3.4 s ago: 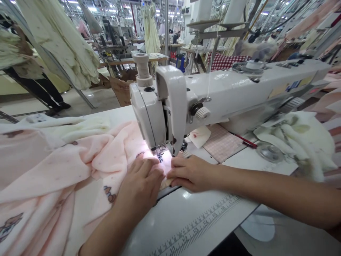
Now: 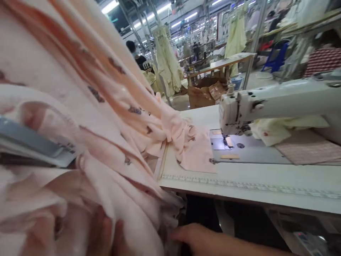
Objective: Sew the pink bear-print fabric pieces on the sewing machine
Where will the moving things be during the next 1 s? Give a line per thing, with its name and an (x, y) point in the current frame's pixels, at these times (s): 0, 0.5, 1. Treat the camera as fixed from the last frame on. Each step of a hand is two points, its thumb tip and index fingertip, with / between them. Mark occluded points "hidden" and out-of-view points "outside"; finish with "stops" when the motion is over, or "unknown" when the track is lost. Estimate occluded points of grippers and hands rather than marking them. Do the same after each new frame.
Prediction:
pink bear-print garment piece: (117, 206) (142, 186) hidden
right hand: outside (201, 210)/(183, 198) (292, 163)/(284, 151)

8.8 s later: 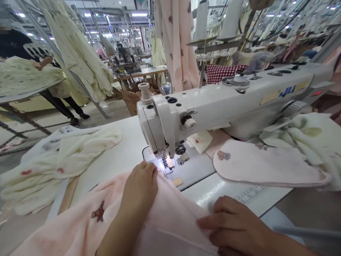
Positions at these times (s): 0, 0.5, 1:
pink bear-print garment piece: (104, 220) (106, 224) (115, 209)
rounded pink pocket piece: (173, 222) (178, 227) (183, 219)
left hand: (152, 170)/(156, 175) (157, 180)/(163, 178) (170, 182)/(168, 167)
right hand: (219, 247)/(214, 246) (221, 238)/(216, 239) (222, 229)/(214, 231)

